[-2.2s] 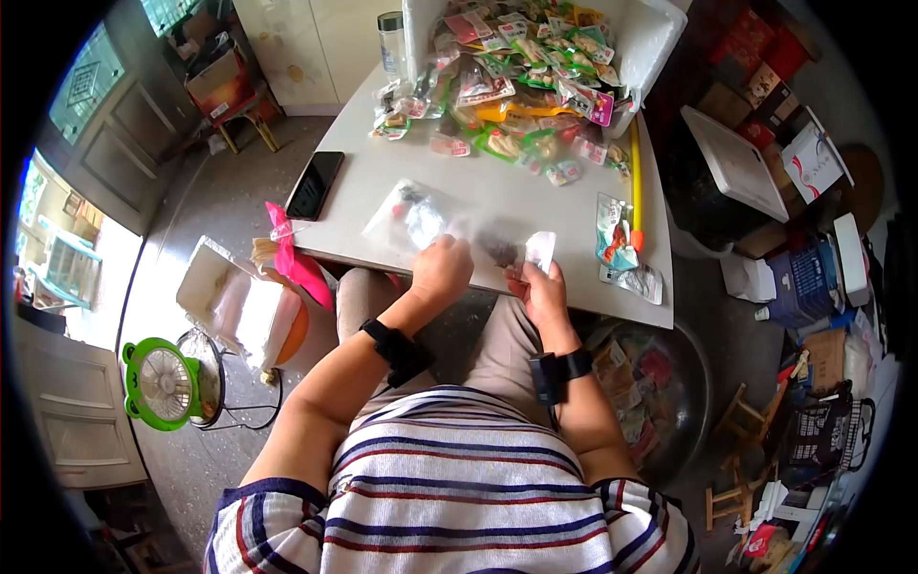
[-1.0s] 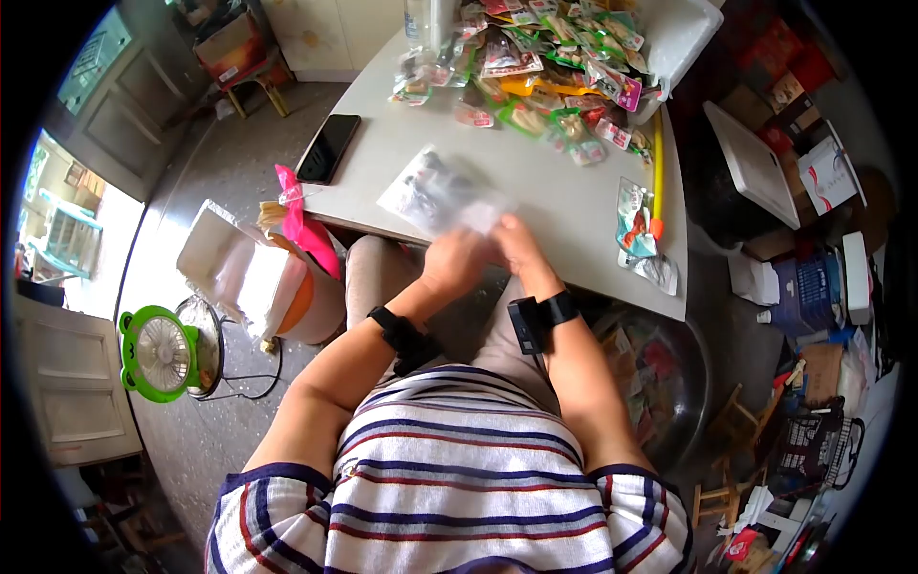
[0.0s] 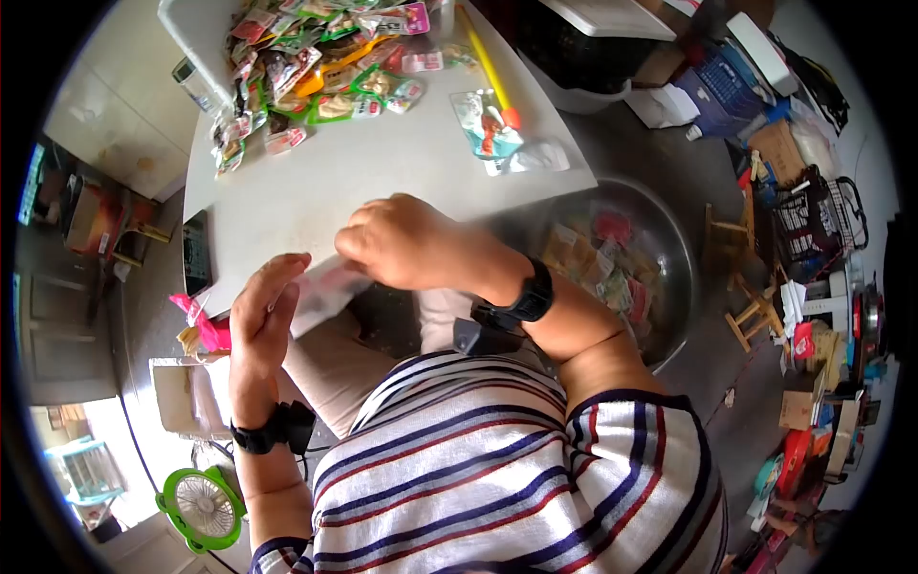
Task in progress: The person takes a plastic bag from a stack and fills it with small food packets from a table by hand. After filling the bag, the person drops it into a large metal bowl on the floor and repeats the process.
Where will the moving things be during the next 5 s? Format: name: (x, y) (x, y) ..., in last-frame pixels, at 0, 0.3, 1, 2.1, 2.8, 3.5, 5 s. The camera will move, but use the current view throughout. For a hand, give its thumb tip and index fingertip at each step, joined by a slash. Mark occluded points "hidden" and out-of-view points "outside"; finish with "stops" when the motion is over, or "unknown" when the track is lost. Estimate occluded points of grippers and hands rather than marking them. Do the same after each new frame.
clear plastic bag: (327, 291) (404, 305) (634, 284) (637, 310) (642, 318) hidden hidden
left hand: (292, 290)/(301, 268) (342, 302)/(350, 278) (366, 325)/(367, 315) (359, 331)/(357, 319) (352, 325)/(354, 315) (297, 316)/(292, 308) (297, 305)/(291, 295)
right hand: (357, 264)/(365, 249) (437, 284)/(446, 273) (646, 280)/(648, 283) (633, 309)/(633, 302) (557, 269)/(557, 264) (482, 272)/(473, 260) (465, 266)/(464, 265)

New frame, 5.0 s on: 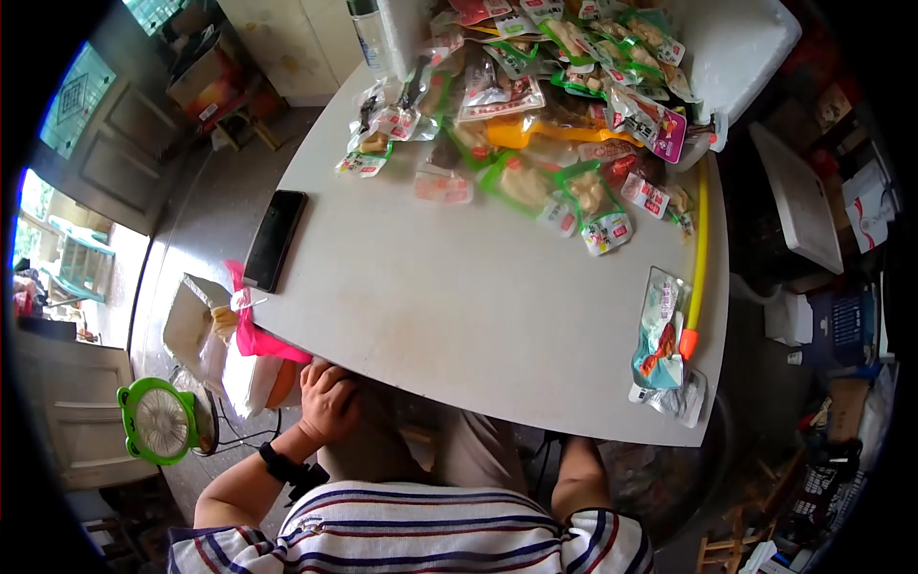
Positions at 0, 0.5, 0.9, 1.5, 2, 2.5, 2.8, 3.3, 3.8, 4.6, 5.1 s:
clear plastic bag: hidden hidden (232, 378) (243, 373) (245, 366) (208, 430) (305, 466) (401, 365) (396, 335) (387, 324) (381, 311)
left hand: (356, 398)/(355, 387) (339, 406)/(333, 396) (237, 369)/(228, 360) (222, 377)/(227, 377) (222, 366)/(226, 368) (163, 413)/(175, 412) (212, 416)/(224, 423) (333, 312)/(324, 300) (443, 364)/(428, 345) (418, 340)/(417, 324) (414, 341)/(412, 332)
right hand: (536, 395)/(536, 391) (553, 417)/(546, 416) (551, 431)/(547, 424) (544, 445)/(547, 439) (541, 447)/(545, 441) (482, 453)/(483, 441) (426, 467)/(411, 452) (476, 373)/(475, 379) (455, 331)/(453, 327) (455, 321)/(454, 317) (575, 239)/(601, 215)

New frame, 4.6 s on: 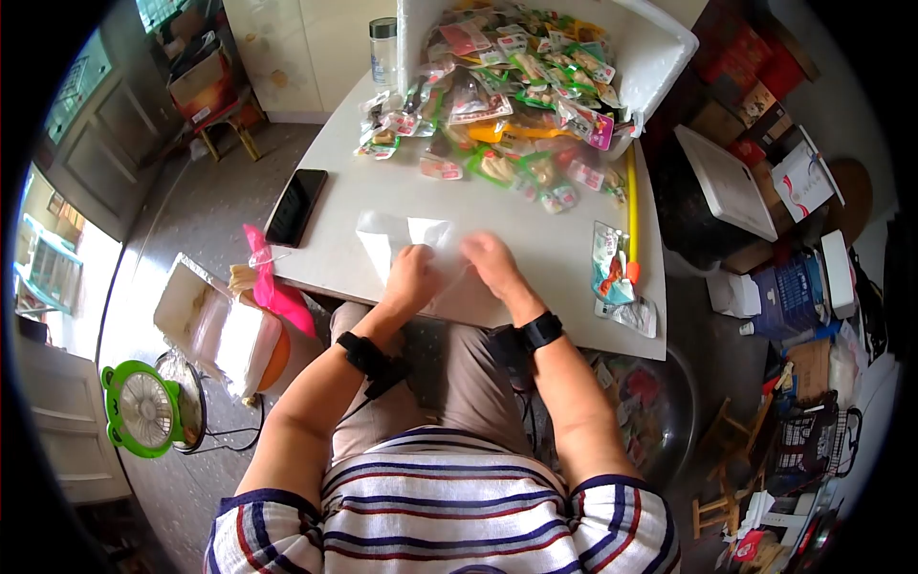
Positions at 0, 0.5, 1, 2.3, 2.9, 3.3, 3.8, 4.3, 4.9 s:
clear plastic bag: (410, 253) (405, 243) (409, 250) (419, 260) (426, 265) (445, 264) (452, 269) (456, 258) (456, 252)
green-edged food packet: (548, 184) (543, 175) (503, 240) (507, 279) (502, 286) (506, 281) (471, 275) (464, 266) (462, 253)
left hand: (433, 266)/(430, 255) (429, 267)/(427, 261) (437, 280)/(434, 265) (450, 281)/(445, 276) (455, 289)/(455, 282) (456, 288)/(453, 285) (474, 296)/(475, 289) (479, 301)/(478, 294) (453, 297)/(454, 282)
right hand: (463, 245)/(460, 247) (537, 202)/(554, 186) (517, 270)/(521, 262) (530, 283)/(526, 270) (519, 284)/(514, 272) (524, 283)/(519, 270) (500, 275)/(492, 269) (484, 270)/(475, 275) (487, 270)/(480, 269)

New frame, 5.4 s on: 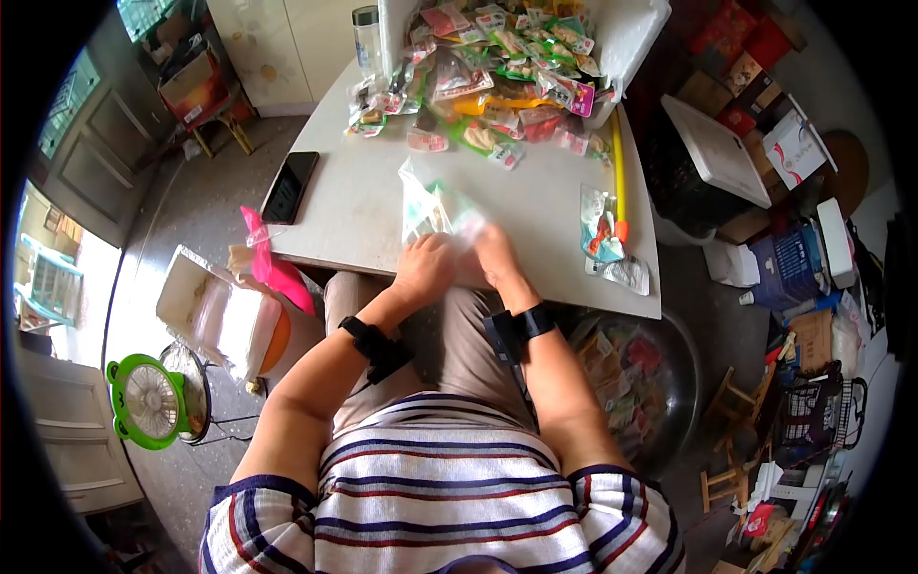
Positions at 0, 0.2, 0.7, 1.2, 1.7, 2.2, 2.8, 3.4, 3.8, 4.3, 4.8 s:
green-edged food packet: (366, 123) (366, 123) (366, 123) (376, 122) (391, 167) (508, 263) (521, 260) (520, 261) (529, 261) (509, 262) (463, 228)
left hand: (447, 263)/(450, 254) (452, 259)/(452, 250) (373, 146)/(371, 129) (373, 135)/(371, 133) (368, 159)/(378, 150) (506, 292)/(511, 269) (445, 251)/(436, 223) (456, 248)/(453, 248) (463, 257)/(460, 255) (459, 252)/(457, 250) (472, 257)/(472, 248)
right hand: (472, 230)/(465, 231) (476, 232)/(469, 231) (499, 240)/(502, 231) (497, 241)/(499, 233) (510, 231)/(512, 222) (526, 271)/(519, 253) (538, 270)/(537, 253) (537, 274)/(538, 257) (544, 272)/(547, 259) (523, 271)/(525, 252) (479, 239)/(470, 235)

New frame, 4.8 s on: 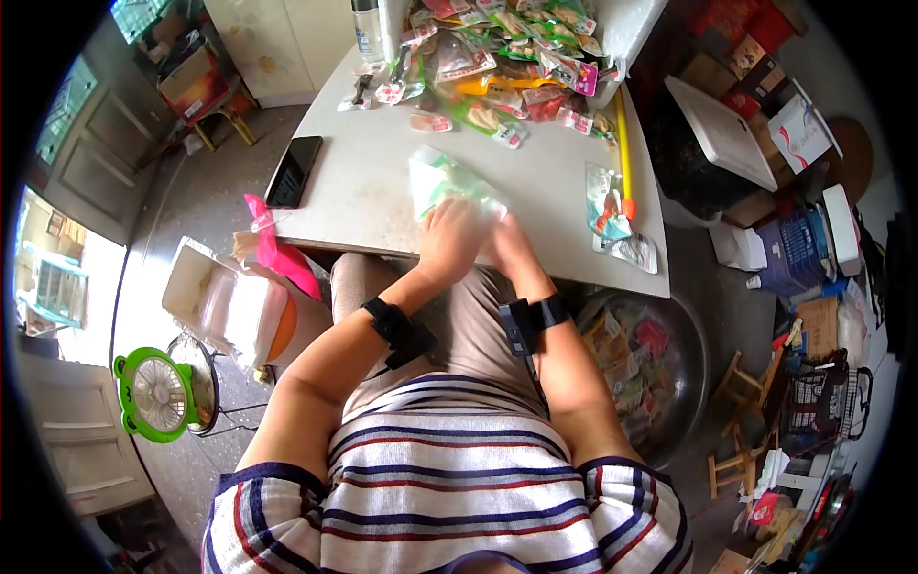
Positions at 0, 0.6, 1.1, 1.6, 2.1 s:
clear plastic bag: (455, 194) (435, 197) (437, 204) (455, 213) (579, 344)
green-edged food packet: (469, 205) (439, 196) (435, 200) (464, 209) (554, 347)
left hand: (479, 233)/(478, 224) (468, 242)/(470, 231) (459, 259)/(462, 236) (449, 252)/(463, 236) (475, 295)/(492, 284)
right hand: (485, 216)/(477, 213) (462, 221)/(457, 221) (481, 249)/(479, 248) (487, 241)/(484, 230) (581, 325)/(582, 319)

